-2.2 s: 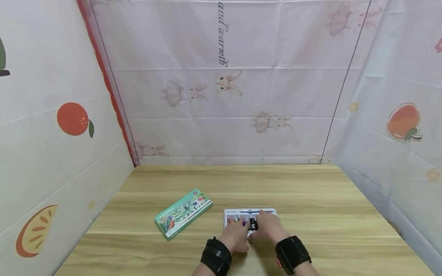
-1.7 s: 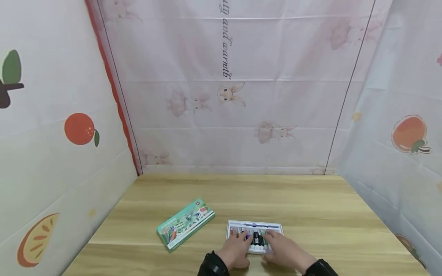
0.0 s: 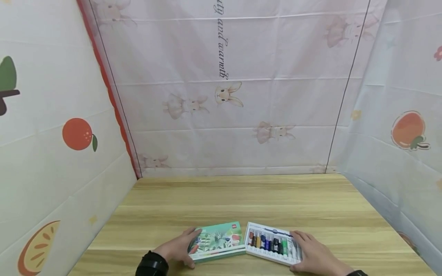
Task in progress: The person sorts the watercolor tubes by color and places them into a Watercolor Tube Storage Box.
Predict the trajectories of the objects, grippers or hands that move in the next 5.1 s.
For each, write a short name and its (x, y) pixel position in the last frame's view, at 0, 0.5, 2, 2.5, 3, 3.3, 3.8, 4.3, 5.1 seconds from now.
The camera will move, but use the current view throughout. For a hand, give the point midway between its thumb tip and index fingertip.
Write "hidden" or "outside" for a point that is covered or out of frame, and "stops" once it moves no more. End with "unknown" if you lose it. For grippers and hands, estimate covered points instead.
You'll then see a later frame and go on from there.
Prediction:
green illustrated watercolor box sleeve: (217, 242) (222, 244) (228, 240) stops
white tray of watercolor tubes: (273, 244) (275, 246) (283, 241) (284, 241) (283, 241) (284, 241) (282, 239) (282, 241) (276, 240)
right hand: (285, 248) (286, 247) (306, 239) (306, 238) (288, 232) (258, 238) (255, 238) (306, 237) (301, 239)

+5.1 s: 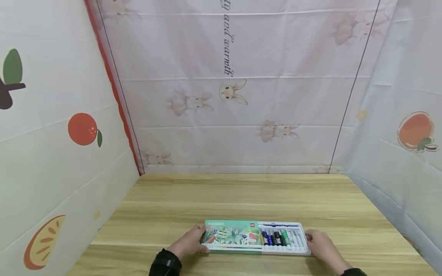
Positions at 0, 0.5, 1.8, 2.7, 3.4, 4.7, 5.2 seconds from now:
white tray of watercolor tubes: (278, 238) (274, 238) hidden hidden (254, 237) (249, 237) (245, 237)

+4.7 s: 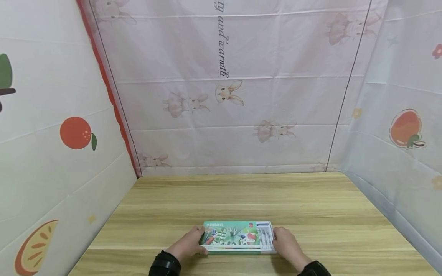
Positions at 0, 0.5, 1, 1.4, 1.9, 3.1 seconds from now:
green illustrated watercolor box sleeve: (231, 237) (231, 237) (231, 237) (231, 237) (231, 237) (243, 240)
white tray of watercolor tubes: (248, 237) (244, 237) (240, 237) (235, 237) hidden hidden
left hand: (204, 239) (204, 239) (204, 239) (204, 239) (204, 239) (217, 242)

